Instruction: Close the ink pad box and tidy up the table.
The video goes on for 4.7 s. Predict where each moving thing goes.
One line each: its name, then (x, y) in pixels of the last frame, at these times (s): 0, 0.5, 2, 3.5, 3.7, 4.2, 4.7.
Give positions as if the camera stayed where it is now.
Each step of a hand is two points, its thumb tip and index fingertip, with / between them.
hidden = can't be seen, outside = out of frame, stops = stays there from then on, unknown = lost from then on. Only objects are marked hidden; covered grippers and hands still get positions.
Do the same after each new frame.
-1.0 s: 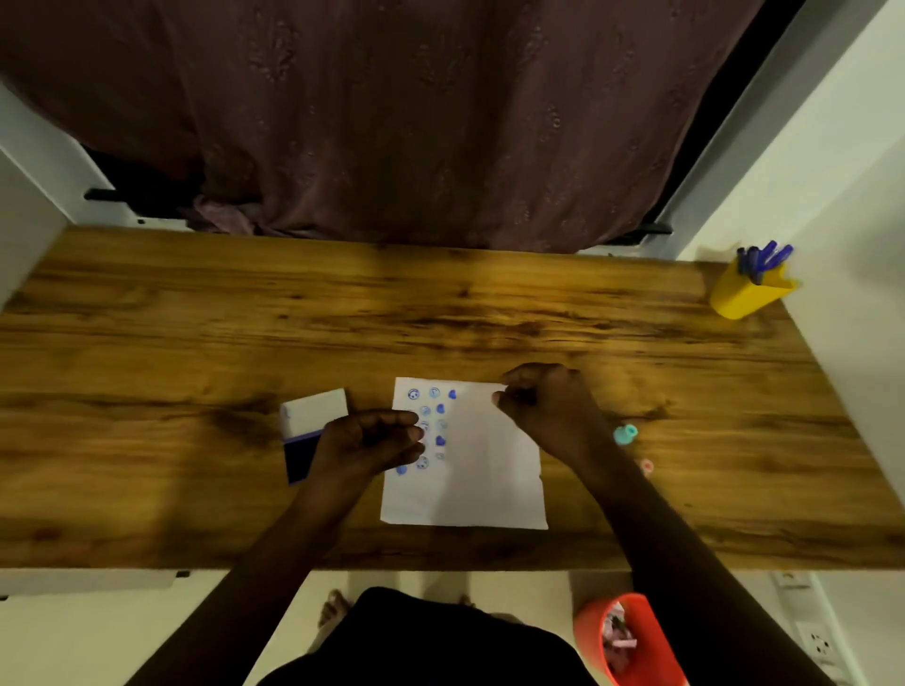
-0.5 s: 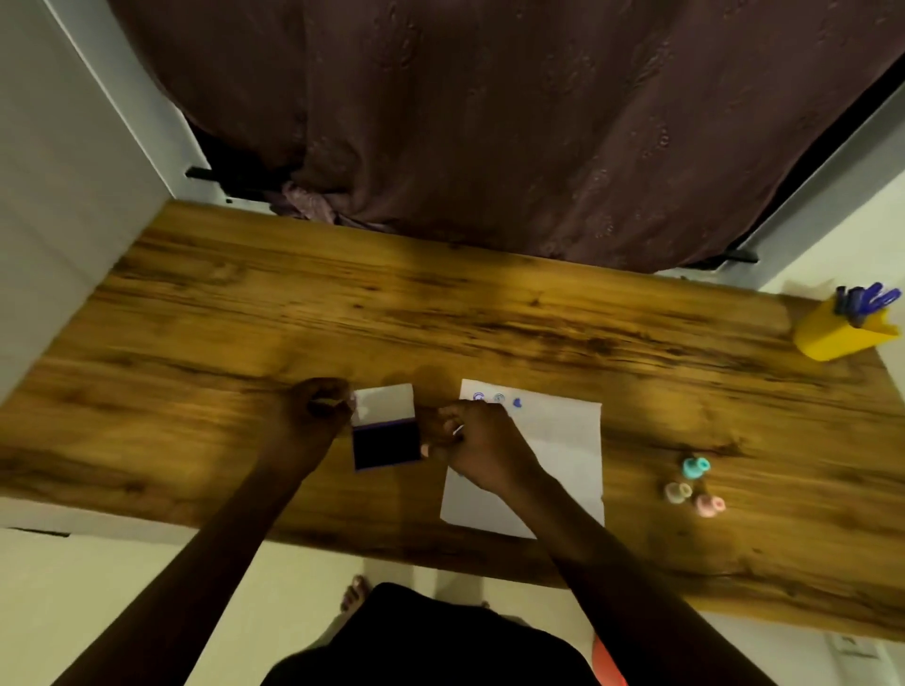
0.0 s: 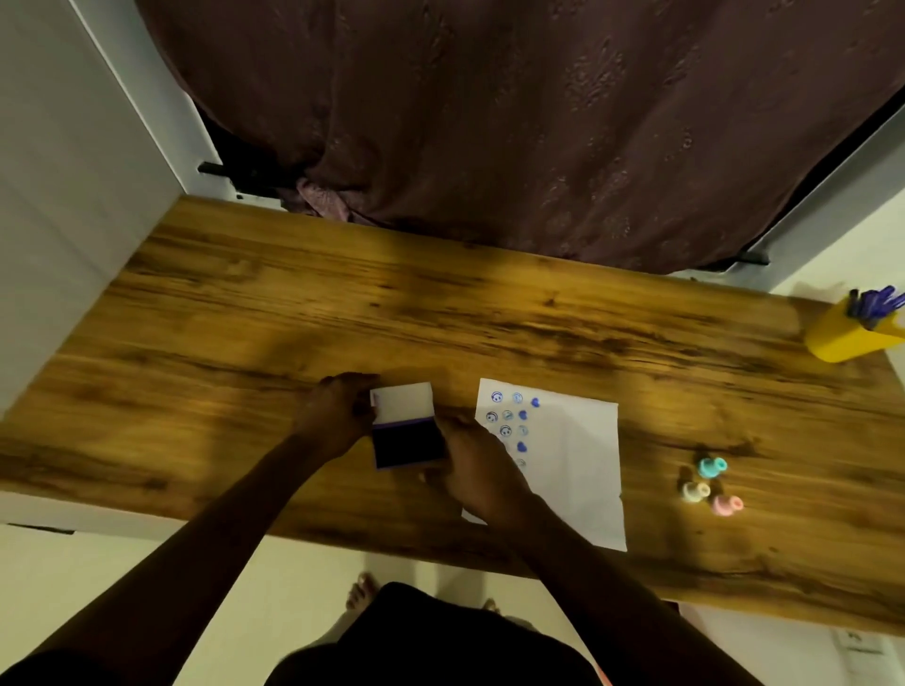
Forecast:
blue ink pad box with white lid: (406, 426) (404, 425) (407, 447) (407, 445) (412, 445) (555, 416) (686, 408)
left hand: (370, 410)/(376, 379) (373, 406)/(380, 379) (384, 481)/(394, 447) (386, 478)/(385, 432) (409, 460)/(384, 442) (522, 437)/(529, 387) (668, 424)/(661, 386)
right hand: (422, 471)/(431, 409) (423, 454)/(426, 414) (435, 461)/(426, 435) (432, 465)/(420, 415) (435, 467)/(427, 418) (567, 439)/(566, 386) (705, 435)/(702, 393)

